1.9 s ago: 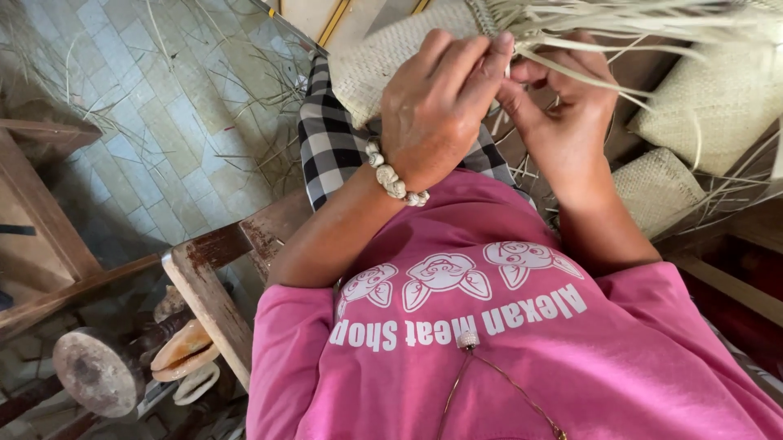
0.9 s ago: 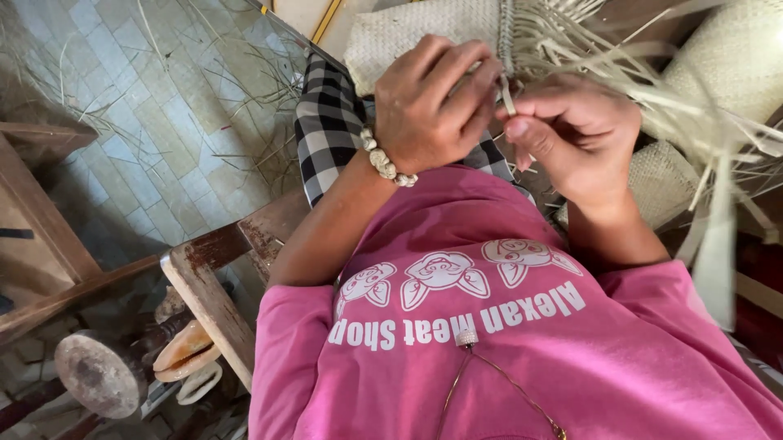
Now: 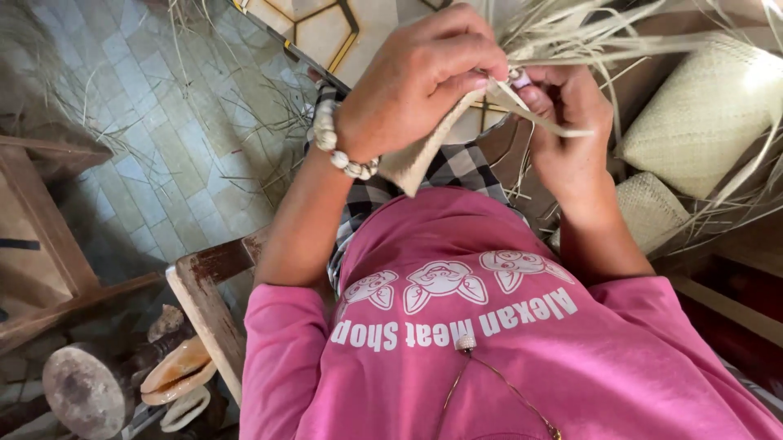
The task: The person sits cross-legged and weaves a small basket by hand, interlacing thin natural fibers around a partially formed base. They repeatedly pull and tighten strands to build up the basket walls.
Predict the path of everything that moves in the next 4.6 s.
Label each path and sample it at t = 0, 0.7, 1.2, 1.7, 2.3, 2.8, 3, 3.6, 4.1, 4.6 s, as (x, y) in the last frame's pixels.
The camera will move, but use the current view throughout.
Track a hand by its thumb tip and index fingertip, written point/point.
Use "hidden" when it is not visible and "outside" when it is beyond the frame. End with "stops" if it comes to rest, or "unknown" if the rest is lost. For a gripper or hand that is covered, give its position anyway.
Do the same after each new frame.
small woven straw basket with loose fibers: (443, 128) (439, 140) (442, 149) (440, 159) (446, 168) (448, 166) (448, 167) (452, 167) (443, 169) (434, 167)
small lilac tool with metal tip: (520, 79) (527, 100) (507, 93) (501, 101) (498, 105) (503, 108) (503, 108) (529, 114) (518, 121) (508, 128)
left hand: (489, 75)/(499, 76) (468, 88)/(474, 90) (469, 94)/(472, 89) (467, 99)/(459, 104) (473, 103)/(456, 107) (467, 104)/(485, 91) (469, 107)/(484, 90) (475, 107)/(458, 83) (480, 112)/(481, 108) (471, 122)/(456, 103)
right hand: (528, 85)/(528, 79) (509, 97)/(521, 86) (506, 98)/(509, 94) (499, 104)/(504, 100) (498, 109)/(505, 102) (494, 111)/(502, 105) (494, 111)/(499, 105) (509, 112)/(499, 102) (502, 125)/(498, 108) (476, 122)/(482, 117)

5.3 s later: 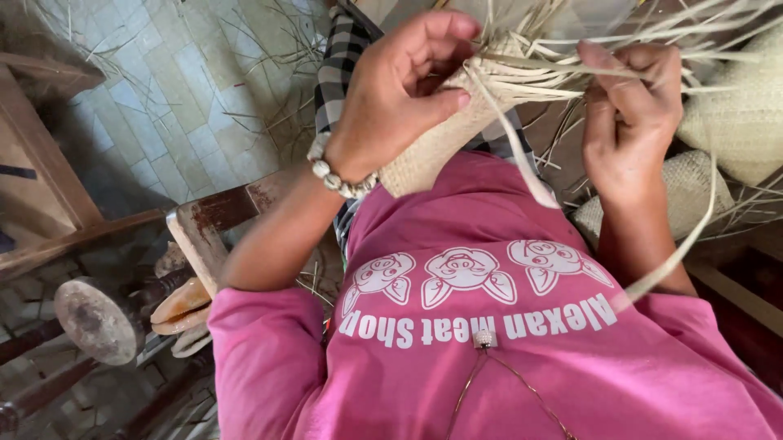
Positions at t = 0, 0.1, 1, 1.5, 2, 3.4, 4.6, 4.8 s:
small woven straw basket with loose fibers: (455, 122) (457, 126) (478, 128) (481, 131) (488, 128) (506, 128) (487, 130) (482, 134)
small lilac tool with metal tip: hidden hidden (638, 98) (602, 101) (562, 103) (572, 112) (555, 116) (539, 131)
left hand: (473, 99)/(470, 32) (478, 92)/(471, 41) (485, 89)/(484, 82) (493, 94)/(485, 88) (500, 97)/(508, 88) (472, 118)/(502, 110) (480, 111)/(480, 106) (477, 113)/(480, 112)
right hand: (606, 71)/(590, 45) (603, 65)/(587, 43) (605, 77)/(596, 93) (544, 131)/(570, 101) (533, 83)/(537, 96) (523, 104)/(558, 133) (513, 105)/(532, 123) (507, 123)/(527, 137)

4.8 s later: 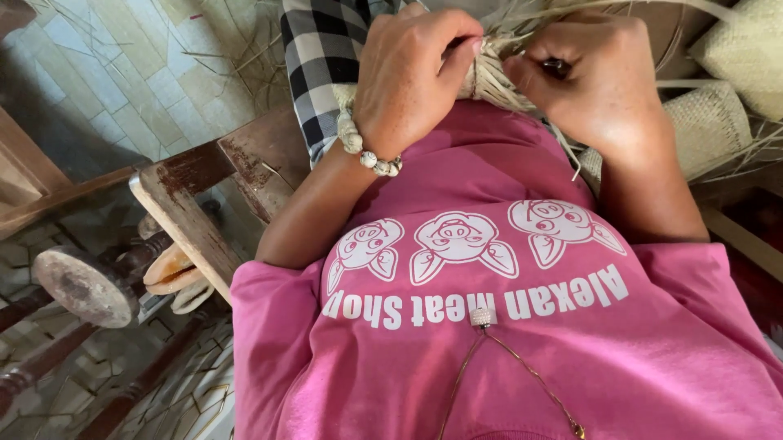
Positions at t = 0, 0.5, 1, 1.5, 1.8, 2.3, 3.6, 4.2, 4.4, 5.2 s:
small woven straw basket with loose fibers: (482, 73) (470, 73) (474, 68) (522, 33) (534, 35) (532, 35) (543, 61) (534, 46) (518, 48) (529, 39)
small lilac tool with metal tip: (553, 66) (546, 81) (569, 86) (587, 82) (619, 26) hidden (671, 71) (638, 41) (622, 36) (628, 53)
left hand: (476, 44)/(480, 43) (470, 63)/(478, 47) (505, 47)/(518, 34) (532, 28)/outside (532, 34)/(541, 9) (523, 25)/(526, 7) (544, 63)/(560, 37) (526, 31)/(545, 13) (525, 30)/(535, 19) (517, 11)/(526, 3)
right hand: (512, 56)/(537, 75) (508, 80)/(505, 77) (520, 49)/(527, 61) (558, 30)/(564, 38) (564, 19)/(588, 54) (563, 13)/(582, 30) (594, 79)/(611, 68) (553, 31)/(603, 44) (546, 28)/(584, 55) (565, 34)/(573, 35)

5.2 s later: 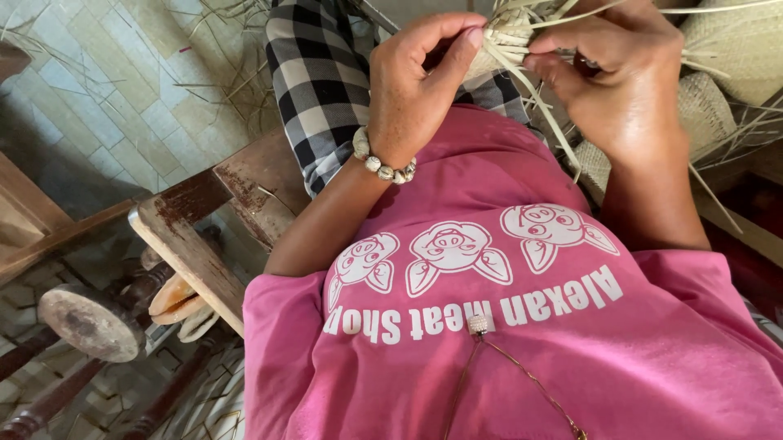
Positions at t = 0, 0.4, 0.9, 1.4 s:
small lilac tool with metal tip: (587, 61) (582, 72) (600, 79) (584, 75)
right hand: (528, 47)/(533, 48) (523, 49)/(555, 42) (577, 46)/(547, 52) (549, 45)/(550, 52)

